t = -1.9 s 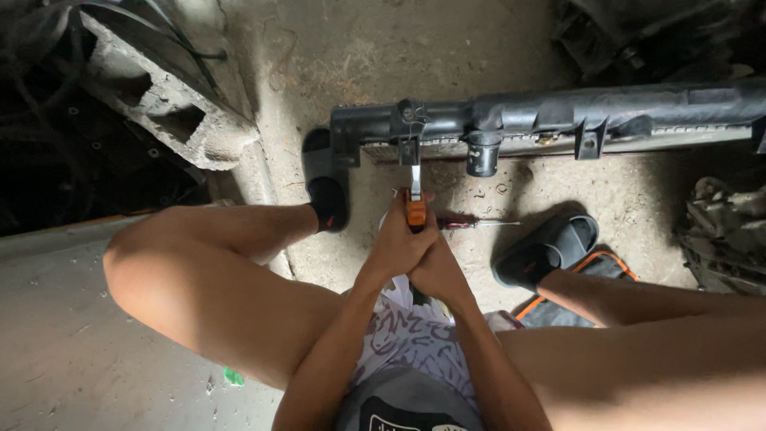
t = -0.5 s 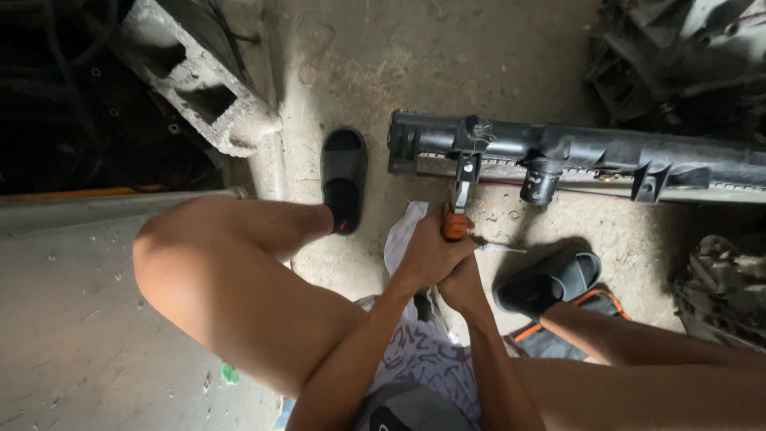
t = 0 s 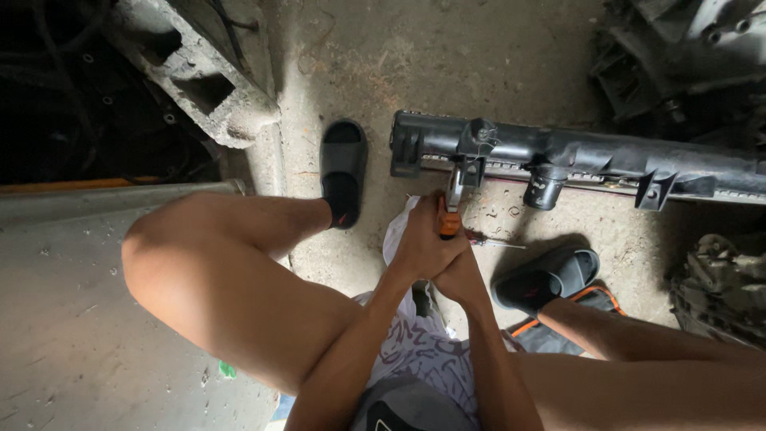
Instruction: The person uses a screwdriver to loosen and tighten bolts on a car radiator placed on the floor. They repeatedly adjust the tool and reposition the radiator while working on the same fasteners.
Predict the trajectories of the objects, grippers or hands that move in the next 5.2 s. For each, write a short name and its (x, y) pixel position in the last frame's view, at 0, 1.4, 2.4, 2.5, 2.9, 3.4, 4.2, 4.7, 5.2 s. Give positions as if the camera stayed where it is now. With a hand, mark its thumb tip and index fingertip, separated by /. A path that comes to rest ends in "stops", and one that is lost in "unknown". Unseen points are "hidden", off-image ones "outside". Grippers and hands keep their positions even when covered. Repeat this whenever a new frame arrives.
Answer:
orange-handled pliers: (450, 217) (458, 214) (455, 207) (455, 206) (455, 209) (445, 215) (413, 203) (394, 190) (392, 187)
left hand: (462, 237)/(452, 209) (471, 235)/(458, 210) (466, 224)/(459, 207) (466, 227)/(453, 216) (468, 231)/(458, 207) (463, 239)/(446, 214) (428, 218)/(422, 195) (411, 205)/(407, 179) (408, 201)/(405, 175)
right hand: (419, 258)/(432, 221) (437, 261)/(437, 238) (429, 249)/(433, 226) (429, 256)/(431, 230) (431, 261)/(431, 243) (423, 262)/(423, 242) (396, 244)/(394, 234) (375, 229)/(377, 200) (376, 226)/(374, 201)

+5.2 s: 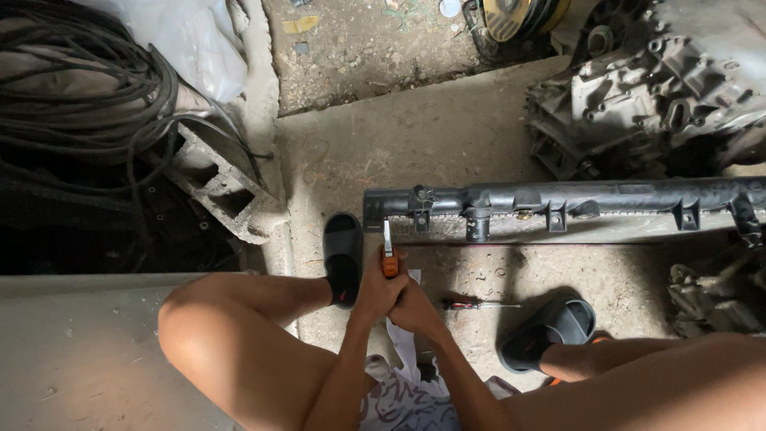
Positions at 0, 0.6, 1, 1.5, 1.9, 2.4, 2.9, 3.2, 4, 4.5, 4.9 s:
orange-handled pliers: (389, 261) (394, 258) (399, 252) (397, 253) (393, 260) (386, 263) (409, 256) (426, 249) (466, 255) (480, 270) (482, 269)
left hand: (405, 271)/(399, 250) (411, 265)/(402, 236) (420, 260)/(414, 243) (417, 264)/(412, 259) (412, 267)/(406, 253) (402, 270)/(392, 242) (433, 268)/(426, 249) (445, 258)/(436, 257) (473, 273)/(455, 253) (477, 281)/(460, 268) (479, 280)/(463, 263)
right hand: (378, 298)/(374, 277) (380, 295)/(378, 273) (380, 288)/(384, 278) (377, 306)/(379, 285) (377, 303)/(381, 286) (370, 303)/(373, 275) (389, 292)/(392, 286) (406, 296)/(405, 278) (452, 306)/(450, 291) (468, 313)/(464, 294) (466, 312)/(462, 290)

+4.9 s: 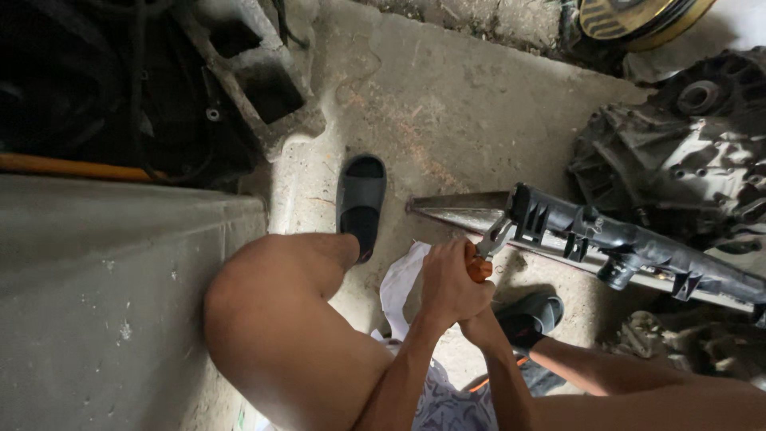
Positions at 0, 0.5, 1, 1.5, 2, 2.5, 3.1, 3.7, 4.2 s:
orange-handled pliers: (481, 263) (477, 262) (476, 254) (476, 253) (477, 252) (484, 251) (466, 242) (392, 243) (419, 251)
left hand: (484, 277)/(472, 256) (482, 280)/(469, 257) (483, 270)/(470, 250) (484, 272)/(473, 249) (483, 270)/(474, 243) (492, 273)/(476, 264) (476, 266)/(462, 244) (415, 252)/(409, 235) (442, 262)/(443, 239)
right hand: (445, 295)/(444, 272) (441, 292)/(440, 270) (437, 277)/(436, 256) (439, 268)/(441, 247) (434, 272)/(438, 249) (451, 276)/(444, 257) (428, 288)/(426, 260) (361, 282)/(363, 259) (387, 272)/(398, 241)

